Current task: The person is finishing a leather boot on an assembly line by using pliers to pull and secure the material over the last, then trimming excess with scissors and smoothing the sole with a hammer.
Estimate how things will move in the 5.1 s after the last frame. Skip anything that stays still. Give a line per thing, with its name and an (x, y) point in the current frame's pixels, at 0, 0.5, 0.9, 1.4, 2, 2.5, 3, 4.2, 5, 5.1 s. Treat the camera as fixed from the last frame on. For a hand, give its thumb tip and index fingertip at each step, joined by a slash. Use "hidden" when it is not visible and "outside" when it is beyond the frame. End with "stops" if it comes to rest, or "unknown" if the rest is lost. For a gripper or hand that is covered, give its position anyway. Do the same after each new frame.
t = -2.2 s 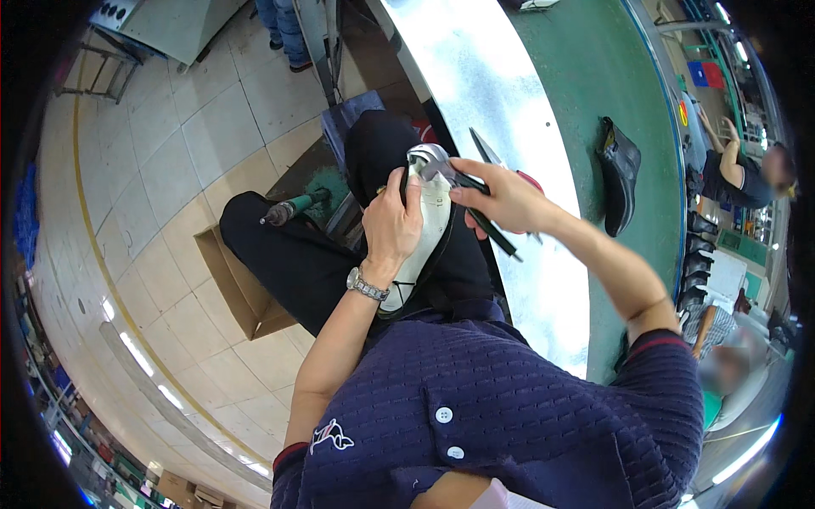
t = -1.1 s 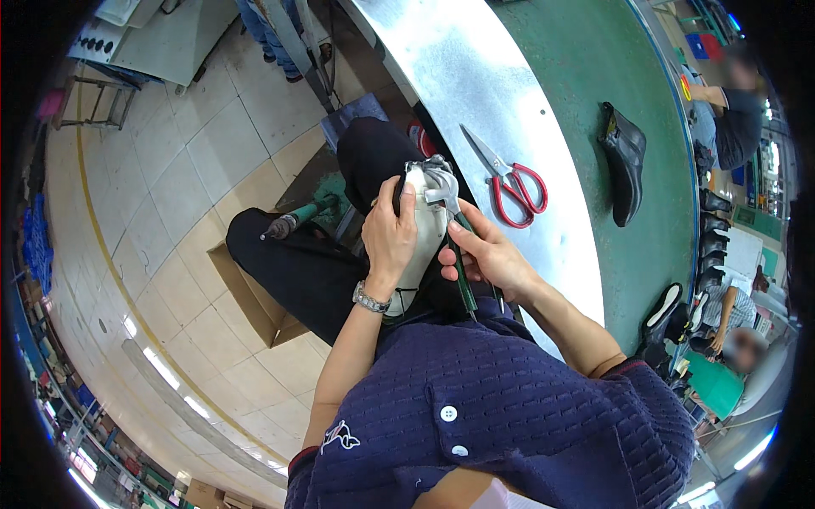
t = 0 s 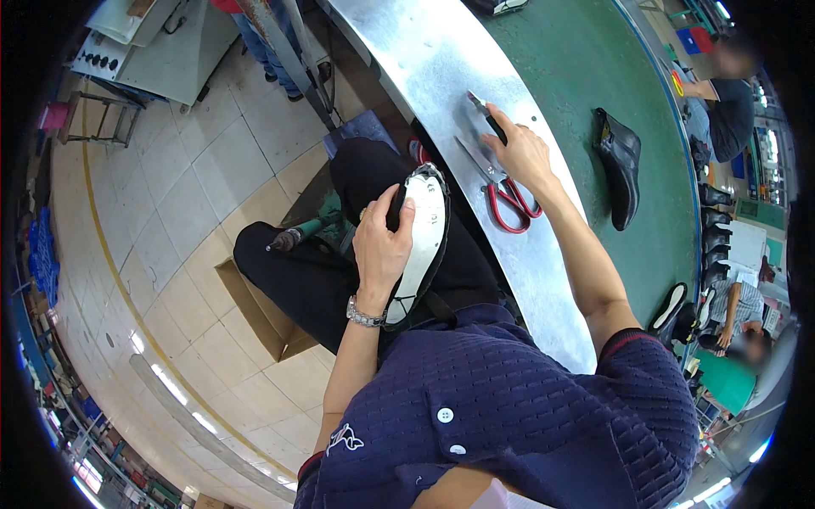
black leather boot on a last: (418, 244) (408, 255) (408, 257) (405, 254) (407, 254) (408, 258) (408, 254) (400, 250) stops
left hand: (409, 201)/(394, 186) (390, 205)/(386, 201) (380, 197)/(380, 218) (380, 195)/(379, 205) (384, 201)/(388, 203) (415, 216)/(411, 206) (418, 212)/(404, 206) (382, 186)/(381, 180) (409, 213)/(399, 191) (409, 211)/(399, 190)
right hand: (487, 141)/(489, 109) (411, 190)/(408, 179) (403, 184)/(404, 180) (410, 216)/(435, 209) (426, 218)/(442, 212) (408, 198)/(400, 190) (397, 186)/(398, 180) (407, 166)/(397, 166) (409, 194)/(411, 179) (408, 192)/(412, 178)

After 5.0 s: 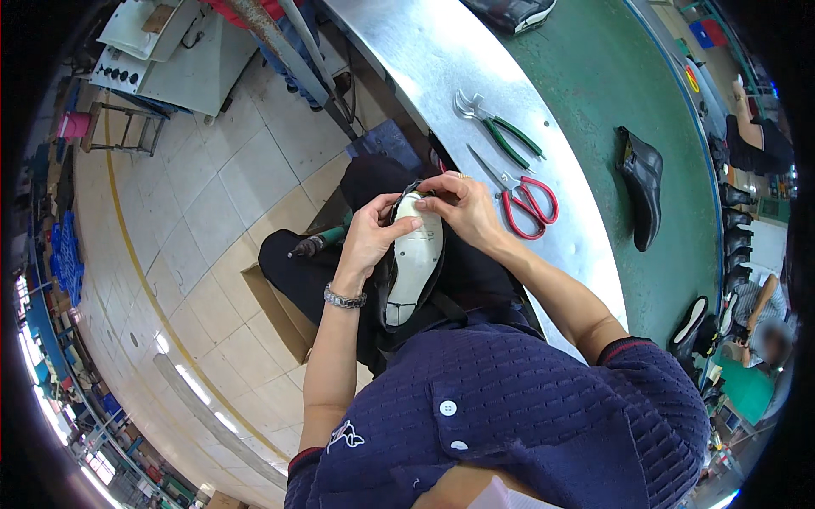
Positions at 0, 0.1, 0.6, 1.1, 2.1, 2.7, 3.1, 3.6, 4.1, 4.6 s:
black leather boot on a last: (411, 260) (411, 258) (411, 257) (414, 260) (415, 259) (419, 272) (410, 87) outside (409, 1) (423, 12)
left hand: (421, 222)/(412, 201) (421, 220)/(413, 200) (421, 214)/(412, 197) (423, 224)/(413, 199) (424, 226)/(415, 197) (422, 243)/(413, 228) (422, 62)/(389, 32) (417, 42)/(429, 15) (467, 50)/(457, 21) (493, 24)/outside
right hand: (421, 204)/(423, 190) (420, 202)/(424, 189) (422, 188)/(424, 184) (428, 199)/(425, 193) (428, 199)/(418, 196) (424, 225)/(412, 214) (545, 169)/(544, 158) (564, 204)/(568, 196) (558, 203)/(562, 197) (543, 196)/(547, 191)

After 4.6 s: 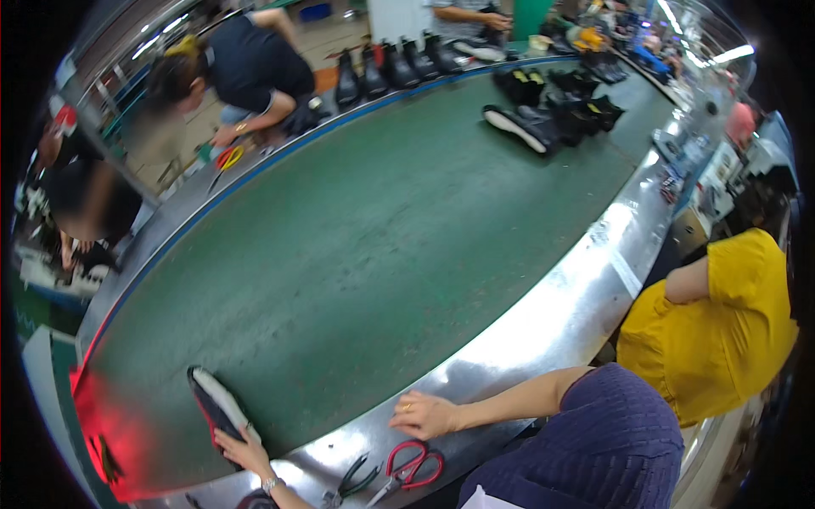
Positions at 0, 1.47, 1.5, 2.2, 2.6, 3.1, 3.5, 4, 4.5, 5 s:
black leather boot on a last: (220, 410) outside outside outside outside outside outside outside outside outside
left hand: (240, 427)/(214, 428) outside outside outside outside outside outside outside outside outside
right hand: (401, 428)/(396, 423) outside outside outside unknown

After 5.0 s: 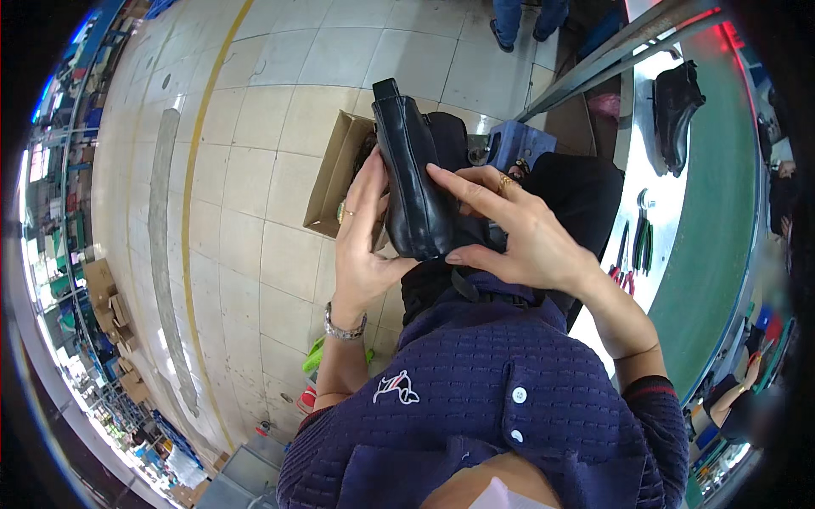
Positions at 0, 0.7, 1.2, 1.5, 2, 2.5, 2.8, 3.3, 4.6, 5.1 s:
black leather boot on a last: (413, 178) (541, 236) (519, 208) (473, 167) (478, 206) (491, 206) stops
green-handled lasting pliers: (643, 230) (643, 230) (643, 230) (643, 230) (643, 230) (642, 222) (638, 200) (552, 174) (559, 121) (531, 147)
thin black cord: hidden hidden hidden (437, 162) (471, 135) (495, 158) (496, 165) stops
left hand: (438, 251)/(388, 155) (513, 291)/(532, 231) (498, 251)/(502, 198) (423, 118)/(415, 96) (468, 107)/(458, 108) (488, 134)/(480, 110) (486, 137)/(490, 118) (496, 131)/(501, 116) (497, 134)/(499, 120) (490, 133)/(494, 118)
right hand: (461, 251)/(438, 164) (549, 257)/(542, 208) (527, 235)/(542, 177) (474, 264)/(515, 177) (482, 251)/(505, 195) (636, 229)/(653, 221) (628, 209)/(629, 190) (542, 171)/(541, 147) (561, 160)/(563, 96) (533, 170)/(530, 112)

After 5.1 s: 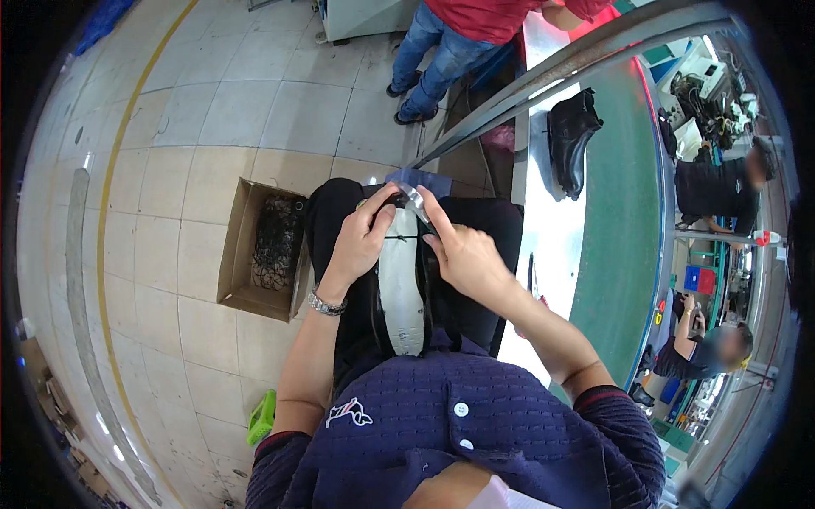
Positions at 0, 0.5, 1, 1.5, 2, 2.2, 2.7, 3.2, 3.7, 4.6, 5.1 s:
black leather boot on a last: (401, 277) (388, 273) (476, 227) (530, 240) (540, 238) (539, 250) (530, 267) (539, 249) (535, 246) (442, 233) (379, 245)
green-handled lasting pliers: (429, 219) (444, 213) (586, 266) (610, 284) (605, 318) (593, 328) (592, 326) (593, 320) (600, 310) (551, 255) (552, 263)
left hand: (387, 207)/(390, 189) (393, 272)/(362, 230) (466, 308)/(454, 211) (514, 308)/(545, 189) (594, 227)/(574, 198) (597, 246)/(577, 209) (591, 264)/(569, 239) (598, 237)/(574, 222) (590, 234)/(570, 213) (447, 283)/(436, 209) (395, 307)/(383, 243)
right hand: (433, 238)/(425, 184) (434, 232)/(431, 170) (503, 318)/(538, 244) (535, 310)/(580, 259) (584, 316)/(575, 299) (575, 325)/(552, 336) (578, 330)/(566, 357) (573, 311)/(562, 341) (582, 300)/(574, 336) (547, 259)/(552, 245) (667, 437)/(626, 426)

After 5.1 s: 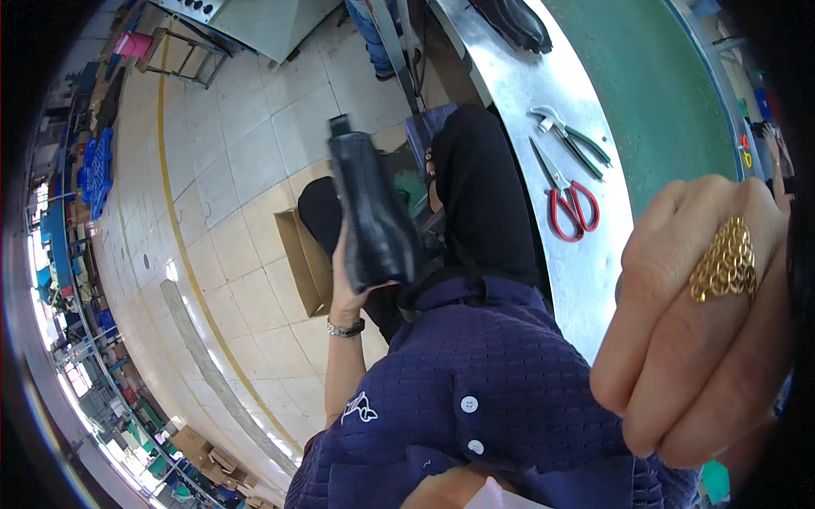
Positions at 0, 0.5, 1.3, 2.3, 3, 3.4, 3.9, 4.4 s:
black leather boot on a last: (372, 211) (345, 262) (353, 255) (390, 235) (371, 242) (365, 246) (365, 246) (405, 199)
red-handled scissors: (565, 195) (565, 195) (565, 195) (385, 265) (587, 229) (572, 236) stops
thin black cord: hidden (294, 270) (310, 218) (345, 204) (244, 262) (185, 303) hidden hidden
left hand: (394, 266)/(360, 211) (313, 275)/(325, 261) (328, 239)/(345, 237) (354, 239)/(332, 220) (309, 214)/(305, 215) (189, 287)/(181, 282) (273, 260)/(245, 255) (405, 181)/(393, 149)
right hand: outside/(573, 453) (732, 385)/(708, 358) (551, 191)/(557, 193) (409, 254)/(422, 292) (583, 244)/(597, 232) (573, 341)/(544, 336) outside (500, 469)/(456, 455)

